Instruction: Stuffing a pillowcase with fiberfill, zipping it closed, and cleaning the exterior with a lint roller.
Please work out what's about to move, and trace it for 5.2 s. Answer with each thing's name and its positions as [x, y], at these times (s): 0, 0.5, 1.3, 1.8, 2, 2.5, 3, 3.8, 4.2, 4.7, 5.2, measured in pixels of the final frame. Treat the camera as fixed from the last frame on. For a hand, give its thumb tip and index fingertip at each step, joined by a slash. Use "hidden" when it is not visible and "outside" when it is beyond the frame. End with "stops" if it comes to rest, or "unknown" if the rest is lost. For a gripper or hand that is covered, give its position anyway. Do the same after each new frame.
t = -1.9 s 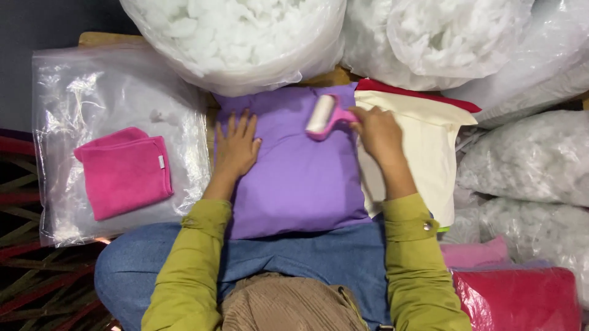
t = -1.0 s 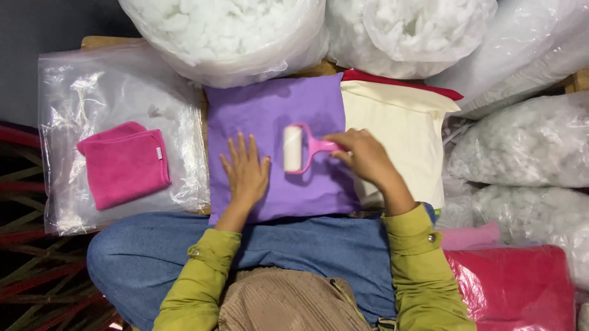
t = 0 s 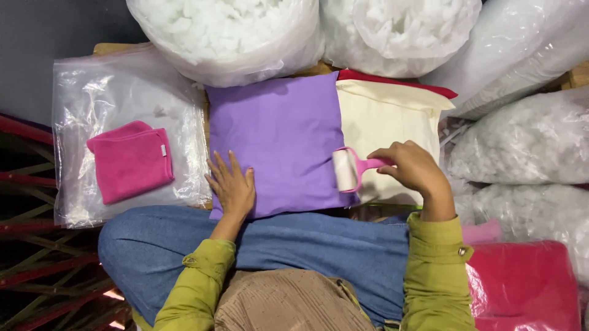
pink lint roller: [358, 166] [301, 151] [291, 108] [347, 81] [301, 133] [346, 164] [340, 175] [301, 114] [293, 99] [336, 84] [320, 132]
left hand: [252, 171]/[231, 152] [262, 160]/[250, 138] [266, 126]/[252, 106] [238, 116]/[218, 105] [267, 147]/[252, 129] [253, 173]/[238, 154] [256, 169]/[240, 150] [257, 135]/[244, 116] [260, 120]/[249, 101] [231, 112]/[214, 108] [252, 148]/[233, 127]
right hand: [380, 172]/[374, 161] [323, 156]/[317, 143] [314, 119]/[310, 104] [362, 99]/[366, 81] [322, 142]/[319, 127] [366, 172]/[363, 159] [364, 183]/[359, 169] [325, 125]/[322, 108] [316, 112]/[312, 94] [351, 98]/[354, 82] [342, 144]/[339, 128]

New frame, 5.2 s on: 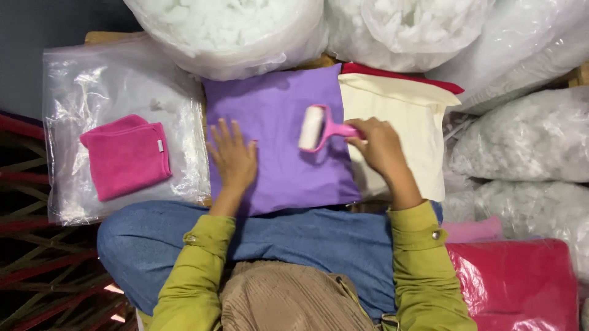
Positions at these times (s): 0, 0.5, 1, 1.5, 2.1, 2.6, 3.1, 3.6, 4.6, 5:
pink lint roller: [326, 129] [319, 176] [365, 158] [313, 120] [349, 85] [324, 108] [318, 168] [363, 151] [317, 91] [342, 85]
left hand: [254, 144]/[234, 122] [273, 172]/[262, 150] [255, 165]/[235, 145] [259, 135]/[241, 112] [236, 116]/[216, 100] [261, 125]/[243, 104] [273, 167]/[261, 146] [243, 163]/[222, 145] [247, 112]/[233, 93] [256, 116]/[240, 96]
right hand: [348, 142]/[346, 125] [342, 180]/[335, 167] [387, 164]/[384, 151] [336, 131]/[331, 114] [368, 97]/[368, 82] [348, 121]/[346, 104] [342, 171]/[337, 159] [387, 158]/[383, 145] [337, 99]/[335, 85] [358, 97]/[361, 84]

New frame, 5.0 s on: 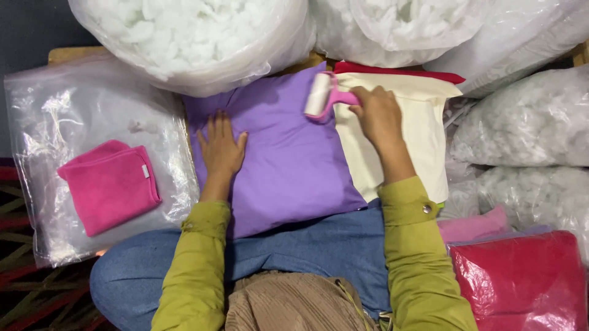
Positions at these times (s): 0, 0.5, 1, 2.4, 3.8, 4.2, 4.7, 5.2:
pink lint roller: [331, 97] [386, 118] [386, 118] [386, 118] [309, 181] [314, 175] [335, 127] [283, 105]
purple pillow: [273, 153] [266, 142] [309, 159] [244, 167] [259, 161] stops
left hand: [246, 134]/[227, 115] [290, 108]/[287, 75] [264, 160]/[231, 125] [239, 168]/[215, 144] [233, 185]/[216, 165] [252, 179]/[232, 157] [231, 171]/[213, 146] [240, 145]/[227, 125]
right hand: [349, 108]/[351, 94] [306, 183]/[300, 162] [364, 177]/[449, 138] [262, 156]/[269, 133] [331, 191]/[327, 175] [336, 184]/[333, 169] [348, 134]/[354, 123] [303, 123]/[302, 104]

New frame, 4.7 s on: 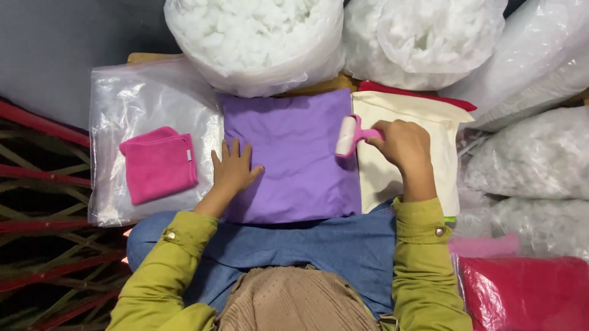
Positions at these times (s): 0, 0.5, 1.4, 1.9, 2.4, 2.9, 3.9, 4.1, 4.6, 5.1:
pink lint roller: [357, 135] [313, 112] [354, 180] [359, 171] [310, 151] [348, 115] [314, 156] [345, 158] [326, 194] [352, 144]
left hand: [261, 168]/[248, 146] [272, 146]/[262, 129] [269, 179]/[253, 160] [263, 181]/[244, 161] [270, 149]/[252, 130] [250, 144]/[234, 126] [268, 164]/[254, 147] [260, 170]/[242, 150] [273, 182]/[259, 161] [247, 164]/[227, 149]
right hand: [369, 141]/[374, 133] [329, 131]/[330, 114] [374, 188]/[370, 175] [382, 181]/[377, 168] [331, 157]/[327, 147] [368, 124]/[368, 111] [336, 160]/[332, 148] [370, 167]/[366, 154] [346, 196]/[339, 186] [375, 152]/[371, 140]

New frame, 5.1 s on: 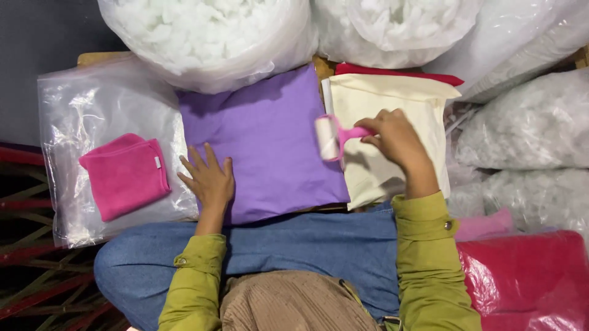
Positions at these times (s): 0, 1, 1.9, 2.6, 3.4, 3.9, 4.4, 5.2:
pink lint roller: [339, 136] [305, 113] [334, 140] [361, 165] [321, 120] [290, 123] [346, 89] [357, 157]
left hand: [230, 161]/[207, 146] [242, 139]/[228, 122] [236, 160]/[215, 145] [245, 177]/[222, 159] [237, 139]/[214, 121] [249, 136]/[233, 117] [227, 130]/[207, 114] [241, 176]/[219, 157]
right hand: [363, 142]/[360, 129] [324, 121]/[323, 107] [360, 148]/[357, 133] [385, 173]/[382, 160] [345, 128]/[341, 112] [312, 129]/[308, 115] [360, 105]/[365, 88] [381, 166]/[378, 152]

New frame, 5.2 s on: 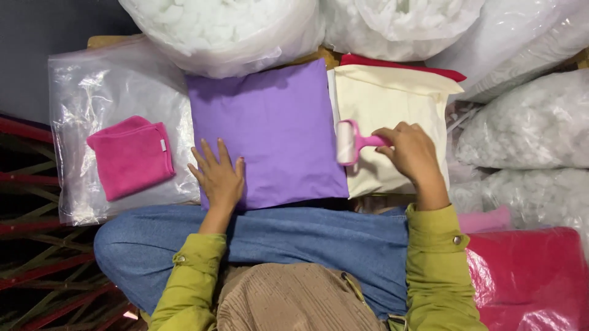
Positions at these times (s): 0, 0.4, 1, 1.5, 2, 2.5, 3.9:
pink lint roller: [357, 142] [351, 140] [308, 110] [334, 73] [290, 136] [337, 151] [297, 118]
left hand: [243, 160]/[221, 141] [233, 154]/[209, 136] [233, 123]/[220, 110] [229, 117]/[213, 105] [260, 143]/[246, 125] [240, 164]/[221, 146] [239, 128]/[223, 110]
right hand: [380, 150]/[378, 137] [375, 150]/[372, 136] [331, 113]/[328, 101] [352, 86]/[356, 71] [314, 141]/[309, 127] [361, 157]/[357, 144] [323, 121]/[318, 109]

